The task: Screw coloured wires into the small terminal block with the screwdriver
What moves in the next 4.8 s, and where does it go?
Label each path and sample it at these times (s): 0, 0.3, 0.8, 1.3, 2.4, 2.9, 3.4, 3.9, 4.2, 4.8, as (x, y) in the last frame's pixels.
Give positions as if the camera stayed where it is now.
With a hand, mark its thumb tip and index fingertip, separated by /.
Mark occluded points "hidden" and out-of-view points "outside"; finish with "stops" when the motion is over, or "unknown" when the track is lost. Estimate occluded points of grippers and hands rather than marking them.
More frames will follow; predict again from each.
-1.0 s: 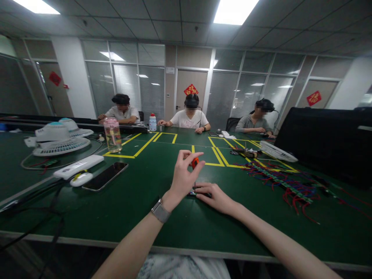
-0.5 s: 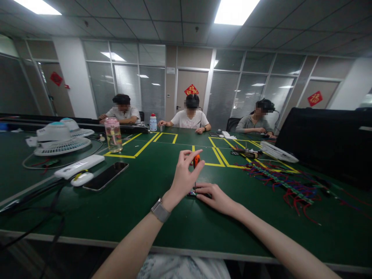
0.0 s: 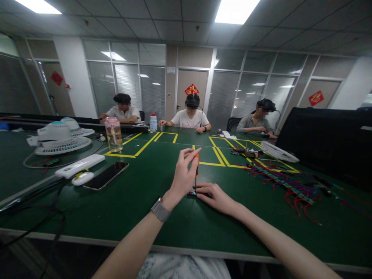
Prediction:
right hand: (198, 196)/(191, 195) (198, 196)/(191, 195) (198, 197)/(191, 195) (198, 197)/(192, 194) (199, 196)/(200, 197) (200, 195)/(200, 197) (200, 197)/(197, 191) stops

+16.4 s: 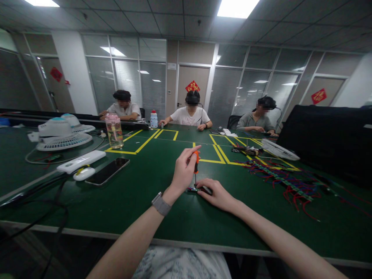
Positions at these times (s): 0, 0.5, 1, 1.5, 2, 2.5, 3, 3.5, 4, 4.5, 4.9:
orange-handled screwdriver: (196, 164) (197, 164) (197, 164) (196, 164) (197, 164) (183, 152) (178, 185) (179, 186) (180, 186) (178, 182) (171, 171)
short red and blue wires: hidden hidden hidden hidden hidden (183, 189) (191, 188) (192, 189) (194, 188) (199, 178) (197, 179)
left hand: (196, 154)/(202, 147) (197, 155)/(203, 147) (200, 157)/(203, 148) (202, 158)/(203, 150) (202, 158)/(204, 150) (185, 147)/(190, 139) (190, 191)/(191, 189) (191, 191)/(191, 189) (191, 191)/(191, 189) (195, 191)/(194, 178) (182, 162)/(185, 161)
right hand: (199, 193)/(195, 190) (199, 193)/(196, 190) (200, 192)/(197, 188) (200, 192)/(198, 192) (200, 192)/(197, 192) (200, 191)/(196, 191) (200, 191)/(197, 192) (200, 191)/(195, 191) (200, 191)/(196, 194) (208, 179)/(207, 182) (208, 183)/(206, 185)

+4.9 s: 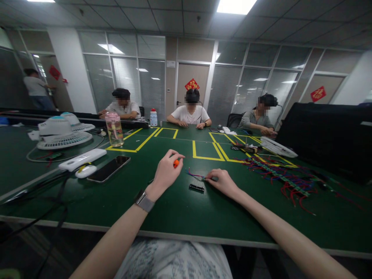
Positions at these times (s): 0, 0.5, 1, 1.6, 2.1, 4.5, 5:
small black terminal block: (196, 188) (197, 188) (209, 195) (263, 196) (263, 197) hidden hidden
short red and blue wires: (197, 176) (186, 178) (194, 194) (249, 185) (248, 187) (310, 209) (304, 202)
right hand: (208, 180)/(206, 182) (198, 183)/(197, 185) (213, 198)/(208, 200) (268, 198)/(265, 196) (267, 199)/(265, 198) (334, 221)/(320, 211) (320, 208)/(309, 201)

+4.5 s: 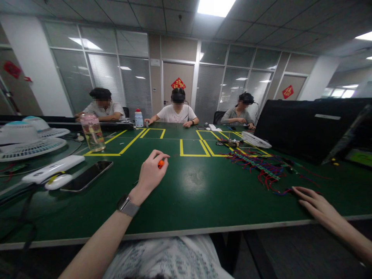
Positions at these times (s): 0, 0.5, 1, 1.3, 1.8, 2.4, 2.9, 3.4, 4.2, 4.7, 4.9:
orange-handled screwdriver: (156, 168) (157, 168) (157, 168) (157, 168) (157, 168) (156, 170) (156, 170) (157, 170) (157, 169) (175, 161) (176, 162)
short red and blue wires: (281, 191) (277, 186) (276, 185) (277, 185) hidden hidden hidden hidden hidden hidden hidden
small black terminal block with wires: hidden hidden hidden hidden hidden hidden (229, 152) (217, 156) (191, 165) (184, 186) (183, 187)
left hand: (167, 159)/(170, 158) (167, 159)/(170, 158) (167, 159)/(170, 158) (167, 159)/(170, 158) (168, 160)/(170, 159) (168, 160)/(170, 159) (168, 161)/(171, 160) (168, 161)/(171, 160) (170, 161)/(173, 160) (175, 143)/(179, 151) (175, 144)/(178, 151)
right hand: (298, 199)/(288, 192) (288, 189)/(280, 185) (290, 190)/(281, 182) (289, 191)/(284, 180) (278, 165)/(273, 165) (236, 153)/(233, 151) (229, 153)/(227, 152) unknown

